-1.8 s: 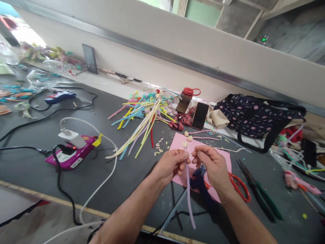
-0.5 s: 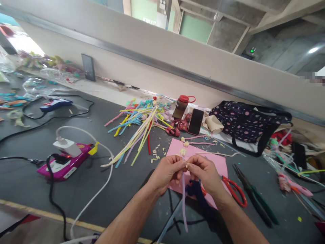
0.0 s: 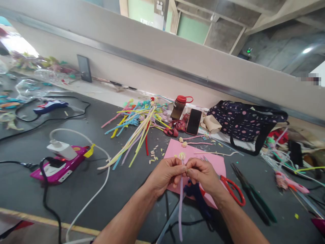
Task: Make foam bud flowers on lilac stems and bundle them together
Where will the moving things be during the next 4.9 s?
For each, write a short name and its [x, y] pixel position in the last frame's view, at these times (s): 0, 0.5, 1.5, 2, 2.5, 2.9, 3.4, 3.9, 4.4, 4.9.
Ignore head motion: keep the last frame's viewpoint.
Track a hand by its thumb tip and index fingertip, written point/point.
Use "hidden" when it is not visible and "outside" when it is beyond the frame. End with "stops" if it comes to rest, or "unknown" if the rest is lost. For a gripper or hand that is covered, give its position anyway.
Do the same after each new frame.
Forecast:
lilac stem with cream foam bud: [181, 195] [182, 189] [180, 190] [180, 195] [180, 198] [178, 197] [177, 202] [170, 202] [159, 198] [158, 200]
small cream foam petal: [185, 169] [183, 163] [183, 164] [185, 163] [187, 163] [186, 167] [186, 167] hidden hidden hidden
left hand: [187, 167]/[182, 169] [182, 159]/[180, 164] [186, 162]/[184, 169] [184, 161]/[183, 167] [185, 161]/[183, 170] [187, 165]/[183, 172] [186, 166]/[183, 173] [187, 166]/[184, 177] [189, 175]/[186, 184] [190, 178]/[185, 187]
right hand: [187, 171]/[186, 173] [186, 163]/[185, 165] [186, 165]/[184, 162] [187, 164]/[188, 163] [190, 161]/[187, 163] [188, 166]/[188, 169] [188, 166]/[187, 166] [193, 168]/[191, 169] [198, 169]/[195, 171] [196, 172]/[193, 176]

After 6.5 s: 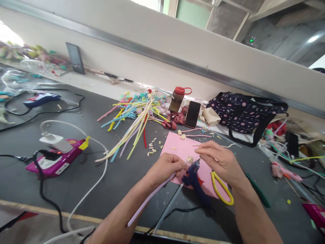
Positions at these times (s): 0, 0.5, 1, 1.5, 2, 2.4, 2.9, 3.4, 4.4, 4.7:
lilac stem with cream foam bud: [157, 188] [163, 186] [165, 185] [164, 185] [163, 188] [162, 189] [159, 190] [158, 191] [157, 184] [160, 185]
left hand: [188, 165]/[185, 173] [186, 158]/[185, 165] [186, 160]/[187, 163] [186, 160]/[187, 164] [186, 159]/[186, 166] [187, 159]/[185, 167] [187, 163]/[184, 171] [187, 163]/[185, 172] [183, 155]/[186, 163] [184, 156]/[188, 165]
right hand: [203, 156]/[194, 154] [194, 159]/[191, 145] [191, 159]/[189, 146] [191, 158]/[189, 148] [192, 161]/[190, 147] [195, 157]/[191, 149] [194, 160]/[188, 160] [193, 159]/[189, 162] [188, 160]/[185, 147] [190, 160]/[185, 149]

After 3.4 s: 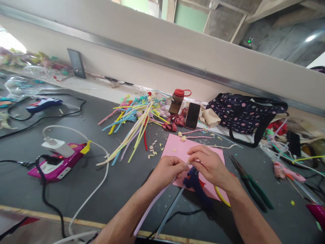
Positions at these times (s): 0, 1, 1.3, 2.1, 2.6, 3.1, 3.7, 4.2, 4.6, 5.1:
lilac stem with cream foam bud: [159, 194] [159, 187] [162, 188] [170, 186] [182, 189] [182, 185] [184, 179] [188, 193] [190, 194] [188, 199]
scissors with red and yellow handles: [218, 187] hidden hidden [219, 176] [218, 176] [232, 181] [219, 179] [199, 177] [196, 181] [197, 184]
left hand: [188, 166]/[186, 174] [184, 157]/[187, 165] [185, 158]/[189, 167] [185, 161]/[182, 165] [181, 157]/[176, 160] [180, 156]/[175, 159] [180, 158]/[174, 158] [183, 165]/[180, 166] [186, 170]/[187, 172] [188, 178]/[188, 179]
right hand: [194, 161]/[190, 164] [190, 162]/[186, 149] [191, 162]/[186, 152] [215, 165]/[209, 159] [222, 184]/[222, 171] [234, 183]/[234, 171] [216, 197]/[217, 166] [197, 189]/[197, 164] [196, 191]/[195, 169] [194, 196]/[194, 171]

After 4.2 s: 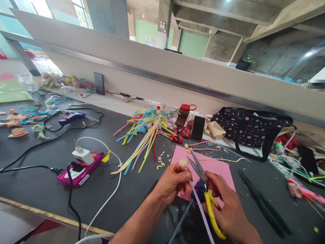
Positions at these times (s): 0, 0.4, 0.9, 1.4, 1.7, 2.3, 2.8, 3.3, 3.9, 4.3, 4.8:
scissors with red and yellow handles: [207, 188] [205, 192] [207, 196] [207, 196] [207, 197] [208, 195] [218, 190] [215, 189] [208, 190] stops
left hand: [193, 175]/[189, 176] [196, 179]/[196, 182] [198, 187]/[198, 189] [199, 189]/[199, 191] [199, 187]/[199, 189] [200, 185]/[198, 188] [196, 176]/[193, 183] [195, 174]/[193, 179] stops
right hand: [206, 201]/[206, 175] [205, 204]/[204, 180] [203, 209]/[203, 182] [204, 207]/[204, 181] [204, 206]/[204, 182] [205, 207]/[204, 182] [214, 200]/[214, 176] [210, 201]/[212, 178] [207, 203]/[207, 180] [210, 201]/[208, 179] [211, 204]/[209, 182]

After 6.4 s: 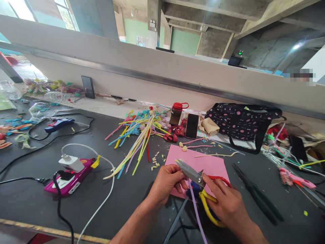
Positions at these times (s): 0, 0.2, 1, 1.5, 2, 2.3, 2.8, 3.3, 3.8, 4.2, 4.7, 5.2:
lilac stem with cream foam bud: [194, 203] [194, 203] [188, 200] [178, 192] [150, 184] [150, 180] [150, 181] [155, 185] [156, 188] [159, 193] [188, 195] [188, 193]
scissors with red and yellow handles: [204, 185] [204, 185] [229, 186] [224, 184] [226, 184] stops
left hand: [189, 172]/[188, 178] [189, 171]/[188, 179] [185, 169]/[184, 170] [175, 160]/[180, 163] [151, 152]/[155, 153] [148, 151]/[152, 150] [148, 150]/[152, 150] [154, 153]/[159, 154] [158, 154]/[161, 157] [160, 156]/[165, 158] [184, 159]/[184, 164] [183, 162]/[182, 168]
right hand: [207, 194]/[203, 176] [207, 195]/[203, 176] [228, 190]/[229, 178] [229, 192]/[227, 179] unknown

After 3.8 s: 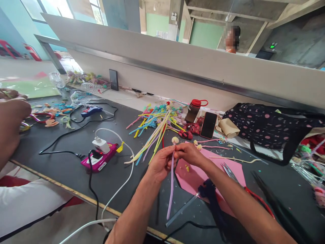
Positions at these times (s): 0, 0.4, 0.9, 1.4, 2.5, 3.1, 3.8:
lilac stem with cream foam bud: [172, 179] [175, 184] [204, 193] [204, 191] [200, 187] [199, 187] [197, 193]
left hand: [176, 147]/[178, 151] [178, 149]/[182, 152] [202, 156]/[201, 161] [200, 159]/[199, 165] [200, 162]/[197, 167] stops
right hand: [177, 154]/[175, 157] [189, 155]/[183, 152] [209, 159]/[206, 158] [205, 158]/[202, 158] [202, 163]/[203, 165] [201, 162]/[203, 165] [201, 160]/[203, 166]

